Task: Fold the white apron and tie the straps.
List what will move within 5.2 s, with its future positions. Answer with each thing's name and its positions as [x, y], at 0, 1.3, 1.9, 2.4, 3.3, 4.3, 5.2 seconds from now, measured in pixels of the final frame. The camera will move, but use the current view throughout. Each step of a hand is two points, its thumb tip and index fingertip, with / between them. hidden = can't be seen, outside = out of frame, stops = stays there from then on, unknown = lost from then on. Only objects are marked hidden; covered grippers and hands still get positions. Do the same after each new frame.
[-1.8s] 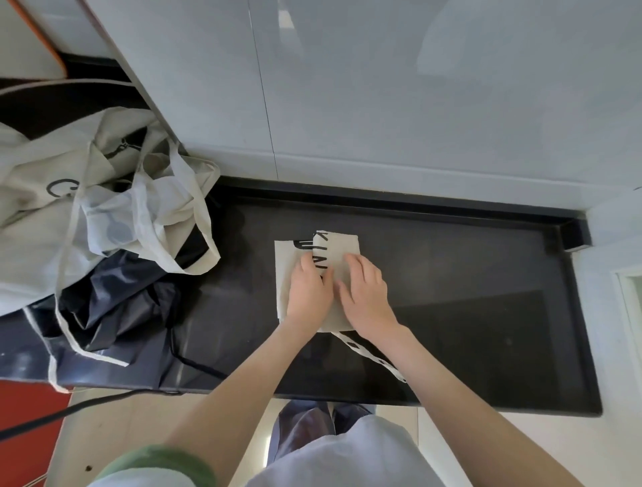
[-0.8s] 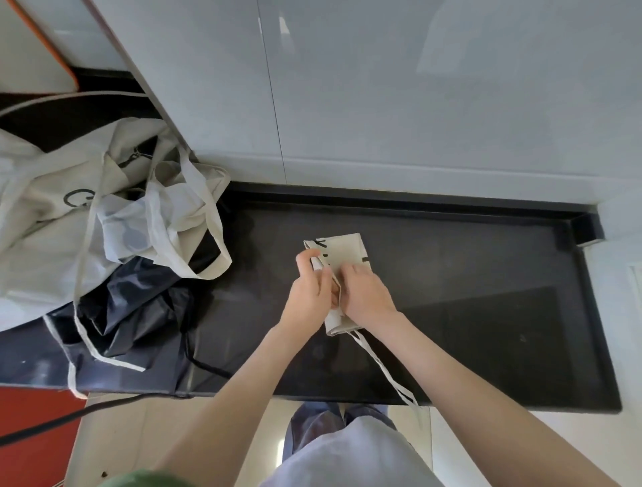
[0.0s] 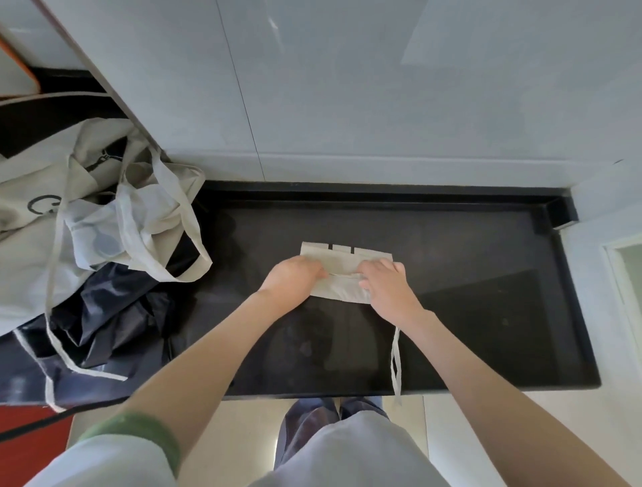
white apron with black cutlery print: [344, 273] [324, 281] [334, 289] [336, 285] [340, 275] [363, 280] [422, 278]
left hand: [310, 273]/[319, 265] [303, 308]/[329, 286] [298, 302]/[318, 279] [320, 308]/[329, 289] [319, 253]/[314, 246] [363, 251]/[355, 258] [415, 252]/[417, 235]
right hand: [367, 275]/[356, 270] [357, 307]/[340, 278] [364, 308]/[342, 287] [347, 306]/[341, 295] [352, 259]/[357, 247] [378, 246]/[377, 246] [429, 218]/[427, 232]

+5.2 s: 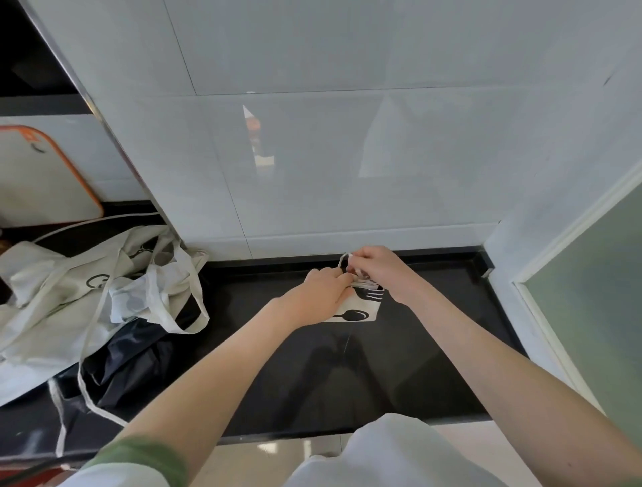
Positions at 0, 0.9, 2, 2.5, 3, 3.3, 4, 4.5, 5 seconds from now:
white apron with black cutlery print: [355, 303] [333, 243] [333, 240] [313, 284] [296, 352] [279, 351] [280, 349] [283, 352] [283, 354]
left hand: [346, 285]/[351, 277] [313, 232]/[323, 238] [308, 225]/[316, 237] [289, 276]/[296, 284] [290, 370]/[290, 334] [301, 348]/[303, 347] [300, 338]/[305, 348] [299, 331]/[305, 349] [294, 333]/[296, 339]
right hand: [350, 260]/[349, 269] [366, 267]/[362, 265] [338, 265]/[328, 282] [334, 285]/[322, 298] [307, 344]/[305, 355] [313, 337]/[317, 347] [312, 352]/[320, 368] [304, 345]/[299, 342] [299, 344]/[307, 351]

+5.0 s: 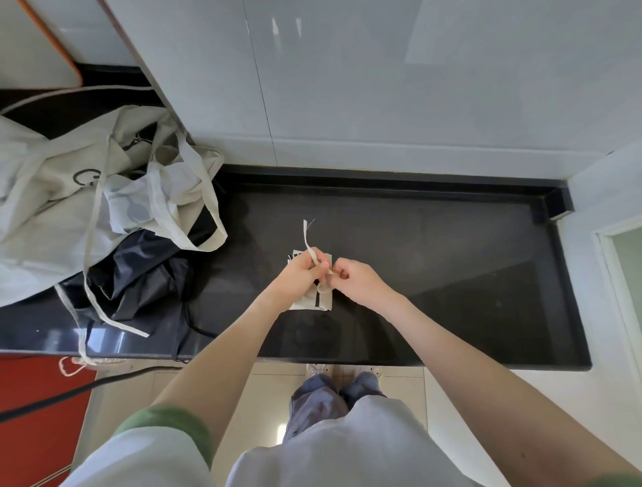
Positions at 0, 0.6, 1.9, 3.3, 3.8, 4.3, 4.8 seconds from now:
white apron with black cutlery print: [311, 284] [314, 284] [318, 284] [325, 288] stops
left hand: [325, 263]/[327, 269] [333, 267]/[332, 275] [293, 248]/[304, 270] [327, 267]/[326, 256] [334, 277]/[335, 281] [332, 263]/[342, 279] [331, 264]/[333, 286]
right hand: [330, 275]/[338, 283] [336, 267]/[331, 272] [354, 266]/[365, 252] [339, 269]/[334, 279] [339, 268]/[334, 276] [344, 278]/[345, 274] [358, 283]/[354, 283]

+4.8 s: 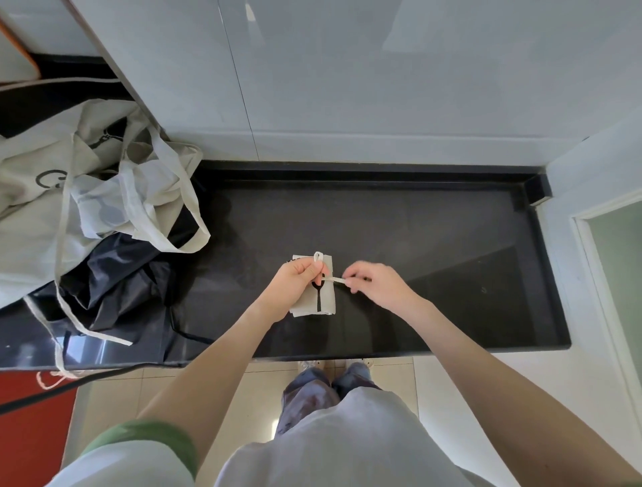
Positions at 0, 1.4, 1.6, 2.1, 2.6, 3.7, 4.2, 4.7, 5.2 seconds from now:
white apron with black cutlery print: [314, 286] [314, 288] [314, 288] [318, 290] [318, 288] [326, 286] [326, 285] [325, 286] [348, 245]
left hand: [319, 260]/[323, 282] [315, 264]/[322, 281] [318, 267]/[327, 280] [331, 277]/[326, 275] [326, 290]/[323, 269] [333, 266]/[331, 269] [328, 263]/[330, 271] [321, 271]/[317, 280] [337, 272]/[336, 235]
right hand: [347, 277]/[343, 277] [330, 273]/[320, 278] [332, 268]/[328, 281] [342, 272]/[335, 284] [341, 261]/[341, 282] [345, 272]/[347, 282] [343, 271]/[346, 280] [354, 269]/[348, 268] [363, 233]/[358, 230]

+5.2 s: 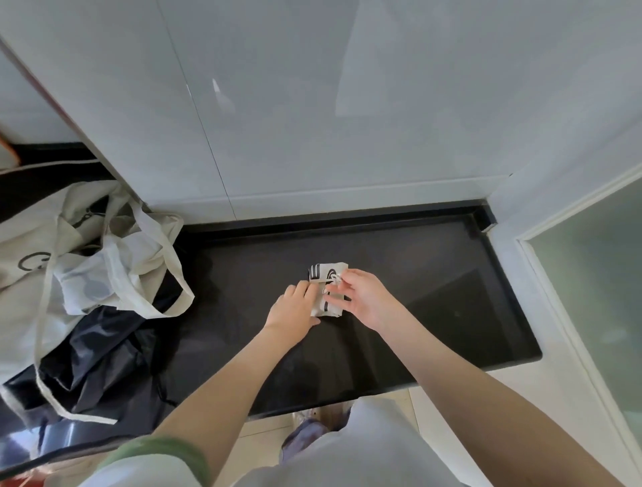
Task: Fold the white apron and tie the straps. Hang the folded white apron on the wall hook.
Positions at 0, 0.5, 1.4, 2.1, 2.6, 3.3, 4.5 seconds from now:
white apron with black cutlery print: [327, 288] [344, 273] [365, 161] outside hidden hidden hidden
white apron with round black logo: [44, 269] [44, 269] [44, 269] hidden hidden hidden outside
left hand: [320, 315]/[315, 280] [329, 269]/[333, 272] [353, 154]/[349, 165] outside unknown
right hand: [339, 276]/[334, 274] [369, 257]/[371, 254] [379, 143]/[376, 167] outside unknown

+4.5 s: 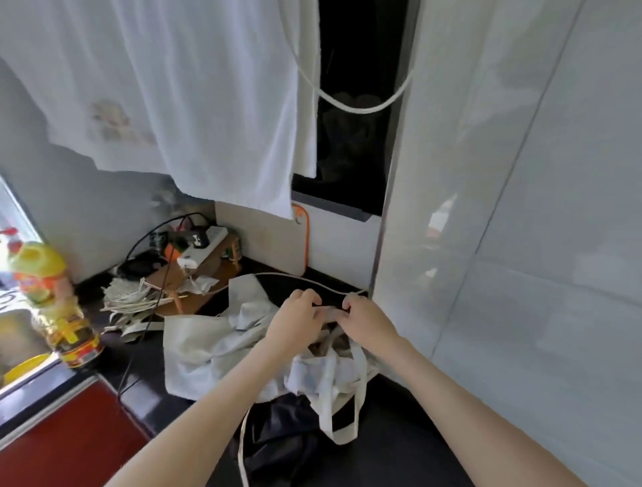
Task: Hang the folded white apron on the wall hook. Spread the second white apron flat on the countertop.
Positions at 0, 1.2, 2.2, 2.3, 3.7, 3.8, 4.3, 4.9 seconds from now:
white apron with round black logo: [271, 336] [354, 387] outside outside outside outside outside outside
left hand: [321, 307]/[319, 300] [409, 372]/[388, 371] outside outside outside outside outside outside
right hand: [335, 307]/[343, 309] [423, 345]/[419, 350] outside outside outside outside outside outside

